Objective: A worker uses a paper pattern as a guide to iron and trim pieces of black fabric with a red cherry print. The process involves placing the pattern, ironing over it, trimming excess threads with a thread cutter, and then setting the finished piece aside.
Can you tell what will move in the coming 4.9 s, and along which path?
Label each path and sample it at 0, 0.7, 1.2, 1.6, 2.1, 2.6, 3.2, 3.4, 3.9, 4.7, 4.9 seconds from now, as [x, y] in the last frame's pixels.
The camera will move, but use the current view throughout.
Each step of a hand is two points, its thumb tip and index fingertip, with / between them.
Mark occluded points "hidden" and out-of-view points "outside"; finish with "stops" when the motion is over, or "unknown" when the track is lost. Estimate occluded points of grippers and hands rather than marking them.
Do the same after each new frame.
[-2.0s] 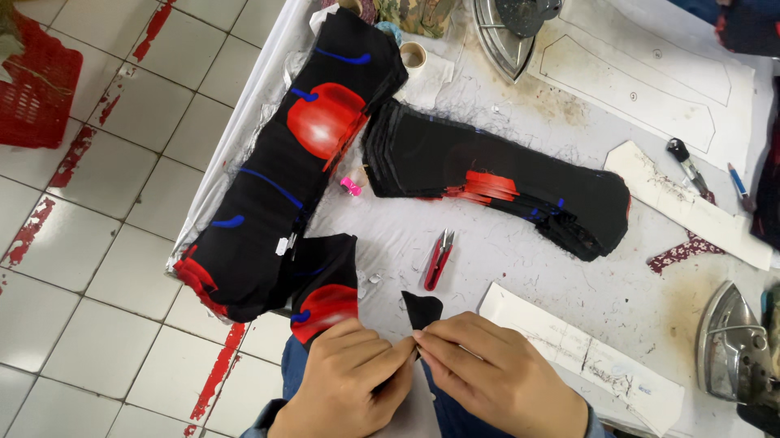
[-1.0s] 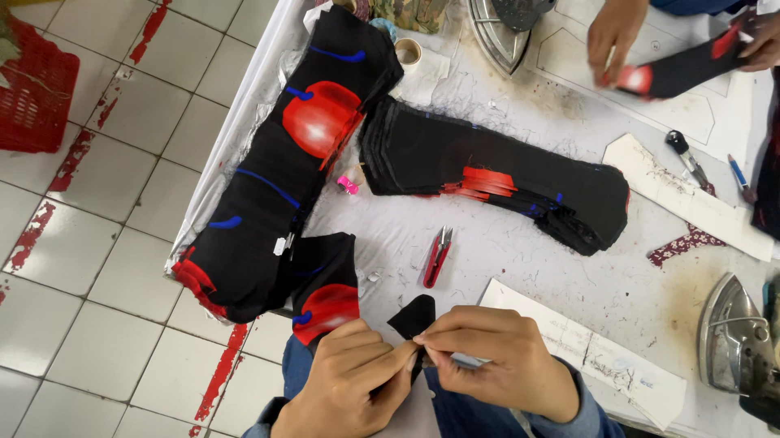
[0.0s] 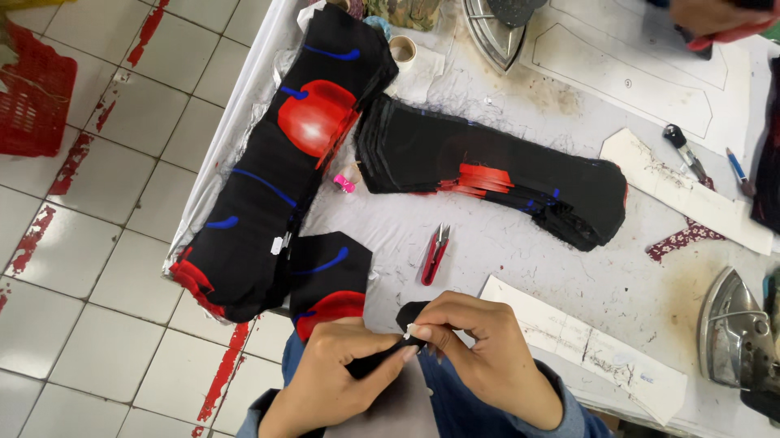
black cherry-print fabric piece: [331, 316] [260, 341] [217, 352] [245, 345] [256, 346] outside hidden hidden outside [644, 394] outside
white paper pattern: [581, 347] [581, 347] [581, 347] [581, 347] [581, 347] [581, 347] [581, 347] [581, 347] [581, 347] [543, 362] [541, 366]
small white sticker: [409, 331] [396, 310] [363, 339] [376, 338] [378, 300] hidden hidden hidden hidden hidden hidden
left hand: [414, 356]/[398, 377] [380, 352]/[379, 369] [373, 357]/[358, 390] [381, 366]/[375, 379] [352, 357]/[319, 387] [172, 406]/[155, 379] [329, 396]/[340, 407] [338, 407]/[341, 423] [411, 396]/[411, 407] [476, 339]/[472, 345] [607, 395]/[592, 392]
right hand: [418, 332]/[414, 345] [408, 309]/[400, 322] [381, 351]/[367, 344] [387, 339]/[380, 345] [384, 300]/[386, 313] [350, 272]/[352, 274] [342, 285]/[344, 289] [347, 284]/[353, 292] [447, 339]/[443, 338] [545, 353]/[563, 347] [602, 388]/[591, 343]

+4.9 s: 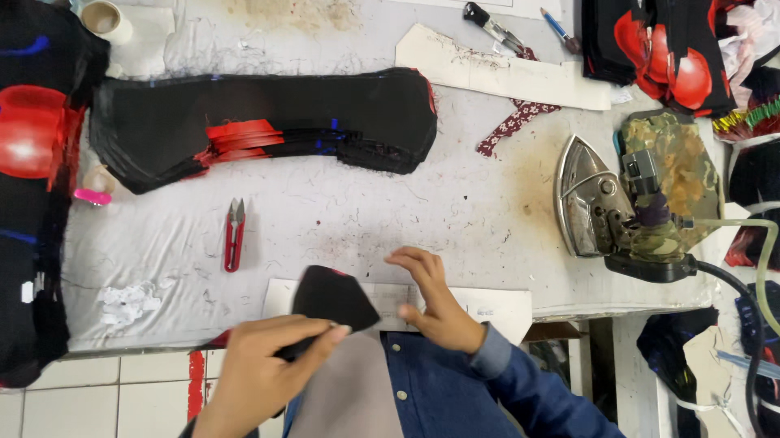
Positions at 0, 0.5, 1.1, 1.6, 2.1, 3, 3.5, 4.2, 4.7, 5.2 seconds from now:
black cherry-print fabric piece: [323, 314] [422, 215] [404, 241] [414, 230] [405, 230] [401, 207] stops
white paper pattern: [400, 309] [400, 309] [400, 309] [400, 309] [400, 309] [409, 287] [403, 232] [400, 233] [399, 231] [396, 228]
left hand: [340, 340]/[335, 341] [268, 263]/[271, 253] [294, 231]/[269, 236] [288, 220]/[289, 211] [277, 216]/[272, 210] [289, 280]/[256, 315] [284, 220]/[277, 233] [288, 220]/[273, 238] [285, 219]/[271, 236] [279, 226]/[261, 231]
right hand: [393, 323]/[386, 277] [611, 227]/[603, 207] [534, 231]/[545, 240] [544, 224]/[544, 238] [535, 226]/[540, 235] [537, 279]/[540, 286] [526, 223]/[531, 221] [522, 225]/[528, 222] [518, 257]/[521, 239] [505, 251]/[511, 236]

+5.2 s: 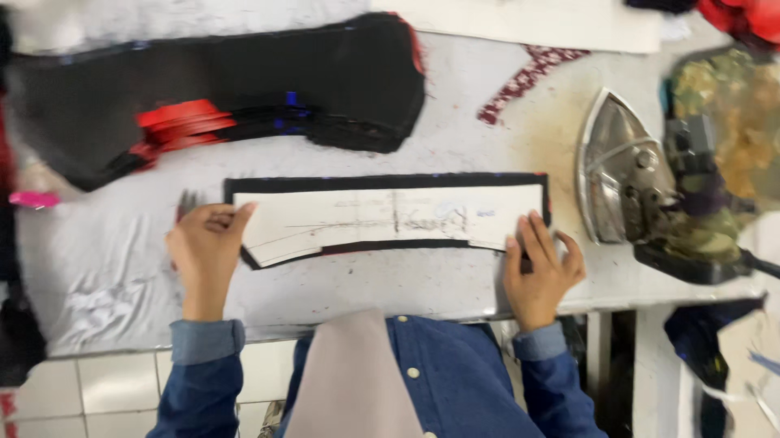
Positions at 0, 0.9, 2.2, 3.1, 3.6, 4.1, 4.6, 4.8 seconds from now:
red thread cutter: [184, 219] [184, 219] [207, 206] [494, 289] [486, 266] [480, 263] [485, 281] [494, 296]
left hand: [256, 218]/[236, 224] [261, 214]/[241, 218] [206, 244]/[223, 248] [470, 272]/[481, 237] [467, 268]/[483, 238] [465, 264]/[482, 236] [464, 266]/[477, 238] [461, 289]/[479, 275]
right hand: [517, 247]/[525, 229] [520, 249]/[531, 232] [538, 286]/[534, 264] [497, 282]/[470, 293] [486, 264]/[466, 289] [481, 261]/[464, 288] [486, 276]/[470, 303] [501, 297]/[468, 310]

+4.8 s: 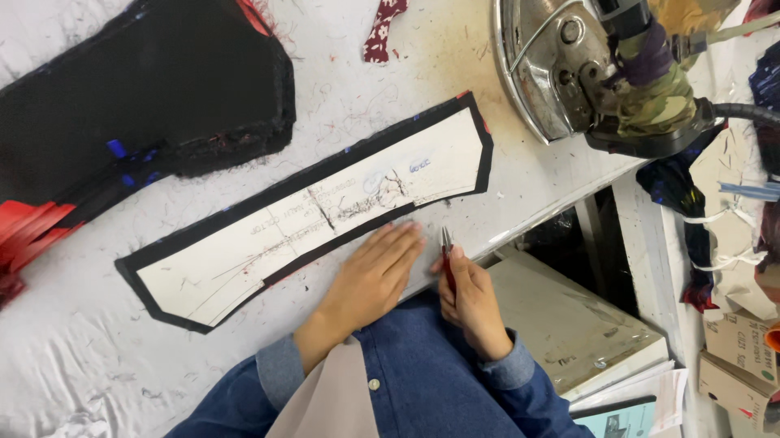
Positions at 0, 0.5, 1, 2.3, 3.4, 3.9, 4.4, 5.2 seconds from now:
black cherry-print fabric piece: [305, 181] [305, 181] [305, 181] [305, 181] [293, 199] [293, 200] [289, 205] [278, 214]
red thread cutter: [448, 263] [295, 320] [274, 318] [142, 353] stops
steam iron with camouflage-wrapped handle: [600, 68] [600, 68] [600, 68] [600, 68] [606, 72] [505, 225] [461, 215] [430, 239]
left hand: [413, 271]/[425, 249] [255, 326]/[238, 306] [242, 328]/[236, 307] [52, 363]/[50, 346] [394, 220]/[368, 229] [395, 217]/[369, 225] [347, 263]/[301, 243] [311, 244]/[300, 249]
right hand: [457, 254]/[432, 280] [296, 314]/[299, 350] [276, 307]/[275, 347] [223, 370]/[213, 334] outside/[617, 52] [499, 304]/[483, 256] [431, 268]/[442, 229] [397, 312]/[403, 269]

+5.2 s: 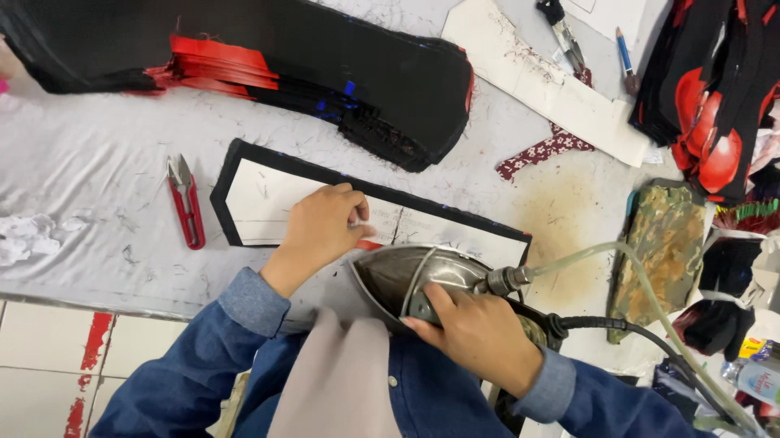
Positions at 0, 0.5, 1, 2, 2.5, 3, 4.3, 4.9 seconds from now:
black cherry-print fabric piece: [375, 195] [386, 189] [393, 192] [494, 215] [494, 215] [407, 188] [360, 111] [260, 9]
white paper pattern: [380, 224] [380, 224] [380, 224] [380, 224] [380, 224] [380, 206] [403, 270] [403, 270]
steam iron with camouflage-wrapped handle: [451, 298] [458, 278] [443, 287] [451, 266] [592, 262] [597, 257] stops
left hand: [373, 233]/[362, 229] [329, 255]/[314, 212] [322, 234]/[311, 212] unknown
right hand: [408, 328]/[438, 299] [424, 311]/[448, 285] [411, 330]/[430, 297] [449, 301]/[444, 276] [633, 243]/[659, 225] [421, 235]/[442, 210] [537, 173]/[542, 169] [459, 97]/[481, 94]

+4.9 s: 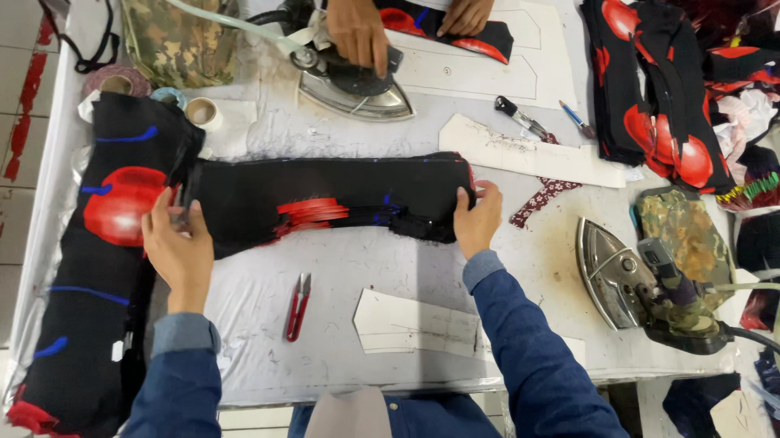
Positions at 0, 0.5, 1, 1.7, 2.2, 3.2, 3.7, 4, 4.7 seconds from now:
black cherry-print fabric piece: [107, 262] [107, 262] [107, 262] [103, 263] [128, 342] [200, 369] [201, 367] [202, 363] [214, 361]
left hand: [196, 214]/[175, 199] [117, 382]/[85, 375] [87, 396]/[87, 387] [64, 387]/[61, 390] outside/[145, 392] [259, 390]/[265, 387] [258, 392]/[257, 405] [261, 387]/[263, 396] [262, 387]/[276, 371]
right hand: [467, 197]/[481, 191] [225, 272]/[211, 264] [163, 287]/[147, 266] [114, 359]/[120, 365] outside [240, 387]/[239, 382] [255, 378]/[256, 388] [248, 382]/[248, 382] [253, 367]/[258, 379]

